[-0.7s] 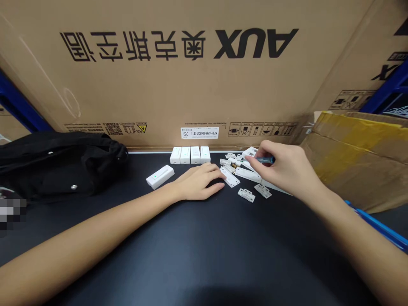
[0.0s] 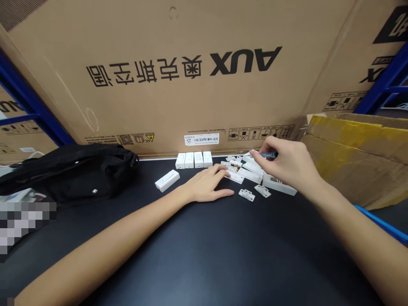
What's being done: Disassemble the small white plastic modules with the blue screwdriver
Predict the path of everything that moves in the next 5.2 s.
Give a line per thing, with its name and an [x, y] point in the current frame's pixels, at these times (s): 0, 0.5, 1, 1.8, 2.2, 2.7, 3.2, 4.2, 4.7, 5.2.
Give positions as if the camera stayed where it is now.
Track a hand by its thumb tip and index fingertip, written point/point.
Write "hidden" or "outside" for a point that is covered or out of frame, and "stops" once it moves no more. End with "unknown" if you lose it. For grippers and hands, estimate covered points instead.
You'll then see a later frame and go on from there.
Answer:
white rectangular plastic module housing: [167, 180] [167, 180] [167, 180] [169, 181] [170, 179] [175, 179] [178, 180] [193, 184] [182, 175] [185, 177]
translucent blue pen-style screwdriver: [266, 156] [278, 148] [277, 149] [281, 152] [292, 146] [279, 154] [285, 147] [232, 167] [232, 170] [325, 136]
left hand: [235, 193]/[232, 177] [258, 206]/[243, 168] [256, 203]/[242, 168] [174, 169]/[170, 164] [173, 175]/[171, 175] [180, 187]/[178, 177] [183, 187]/[180, 179] [191, 196]/[195, 180] [181, 161]/[190, 168] [185, 164]/[194, 162]
right hand: [254, 153]/[267, 156] [267, 146]/[280, 149] [273, 150]/[274, 150] [276, 154]/[277, 151] [287, 145]/[288, 144] [278, 156]/[275, 156] [280, 149]/[278, 145] [224, 168]/[225, 158] [225, 168]/[224, 161] [313, 132]/[321, 117]

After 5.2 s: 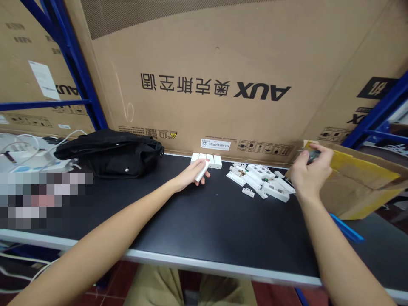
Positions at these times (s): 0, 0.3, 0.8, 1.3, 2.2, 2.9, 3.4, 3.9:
white rectangular plastic module housing: [201, 172] [202, 173] [204, 175] [211, 173] [215, 179] [216, 181] [219, 182] [222, 181]
translucent blue pen-style screwdriver: [312, 156] [273, 173] [275, 171] [263, 165] hidden [252, 180] [236, 172] [240, 177]
left hand: [206, 161]/[210, 161] [206, 160]/[212, 165] [210, 165]/[209, 173] [209, 163]/[215, 171] [217, 168]/[220, 183] [217, 169]/[220, 179] [219, 170]/[223, 181] [222, 168]/[225, 181]
right hand: [304, 152]/[311, 143] [269, 175]/[270, 174] [269, 173]/[272, 173] [254, 161]/[252, 168] [223, 190]/[213, 185] [250, 167]/[236, 168] [228, 177]/[227, 173] [228, 180]/[228, 176]

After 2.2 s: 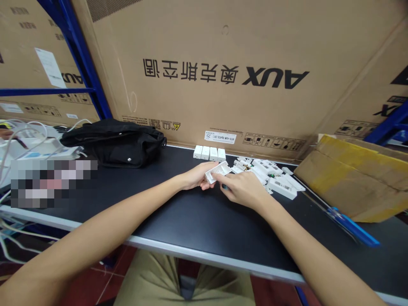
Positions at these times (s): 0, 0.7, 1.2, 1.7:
translucent blue pen-style screwdriver: hidden [257, 174] [240, 165] [244, 170]
right hand: [225, 183]/[215, 178] [256, 160]/[240, 160] [230, 170]/[230, 166] [231, 174]/[231, 169]

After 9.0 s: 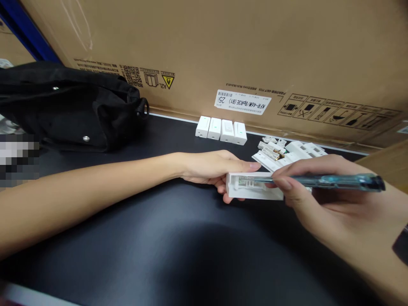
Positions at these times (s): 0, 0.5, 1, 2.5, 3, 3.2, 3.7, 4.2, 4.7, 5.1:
white rectangular plastic module housing: [255, 186] [254, 187] [253, 191] [271, 198] [273, 202] [272, 203] [272, 203] [273, 202] stops
translucent blue pen-style screwdriver: hidden hidden [323, 197] [361, 204] [361, 202] [361, 202] [361, 199] [358, 198] [358, 201] [358, 202]
left hand: [266, 164]/[253, 193] [268, 166]/[252, 194] [272, 173]/[251, 195] [269, 216]/[267, 180] [266, 220]/[275, 187] [266, 220]/[276, 188] [266, 222]/[276, 189] [268, 221]/[276, 188] [269, 220]/[279, 188] [269, 221]/[274, 185]

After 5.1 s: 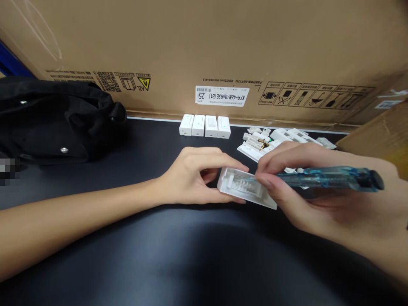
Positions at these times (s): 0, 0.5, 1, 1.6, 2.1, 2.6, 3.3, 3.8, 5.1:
white rectangular plastic module housing: [247, 188] [247, 189] [247, 190] [247, 191] [247, 192] [247, 192] [246, 190] [223, 140] [235, 159]
translucent blue pen-style screwdriver: [317, 179] [318, 177] [314, 176] [313, 175] [318, 175] [316, 175] [309, 171] [305, 176] [276, 169]
left hand: [245, 210]/[249, 173] [244, 209]/[250, 175] [244, 209]/[249, 176] [243, 212]/[249, 176] [244, 214]/[248, 178] [243, 214]/[249, 178] [243, 213]/[246, 175] [230, 137]/[220, 150] [248, 166]/[240, 178]
right hand: [257, 173]/[265, 176] [254, 170]/[271, 174] [254, 172]/[267, 176] [253, 173]/[269, 176] [254, 174]/[268, 175] [255, 175]/[269, 176] [252, 173]/[266, 176] [260, 167]/[253, 159] [243, 180]/[251, 183]

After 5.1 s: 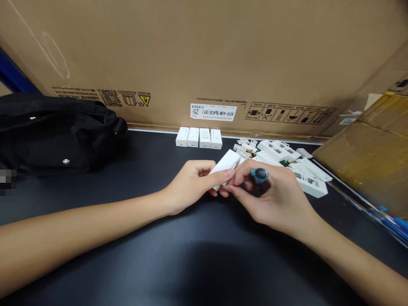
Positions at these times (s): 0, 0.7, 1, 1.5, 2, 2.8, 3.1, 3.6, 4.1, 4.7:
white rectangular plastic module housing: [225, 168] [225, 168] [226, 169] [210, 153] [216, 158] [223, 173] [229, 176] [230, 175] [223, 174] [225, 179]
translucent blue pen-style screwdriver: [258, 176] [253, 183] [252, 181] [272, 154] [273, 161] [244, 191] [243, 191] [243, 190] [251, 196] [252, 204]
left hand: [235, 174]/[230, 185] [235, 171]/[229, 184] [237, 176]/[231, 184] [219, 154]/[217, 159] [224, 163]/[217, 169] [235, 179]/[234, 175] [241, 180]/[236, 182] [240, 177]/[233, 181] [232, 167]/[229, 172] [234, 169]/[242, 175]
right hand: [233, 186]/[238, 189] [237, 185]/[236, 185] [238, 188]/[238, 192] [263, 166]/[270, 166] [269, 174]/[272, 172] [225, 191]/[223, 154] [231, 189]/[223, 155] [225, 188]/[230, 150] [227, 189]/[226, 157] [223, 197]/[228, 156]

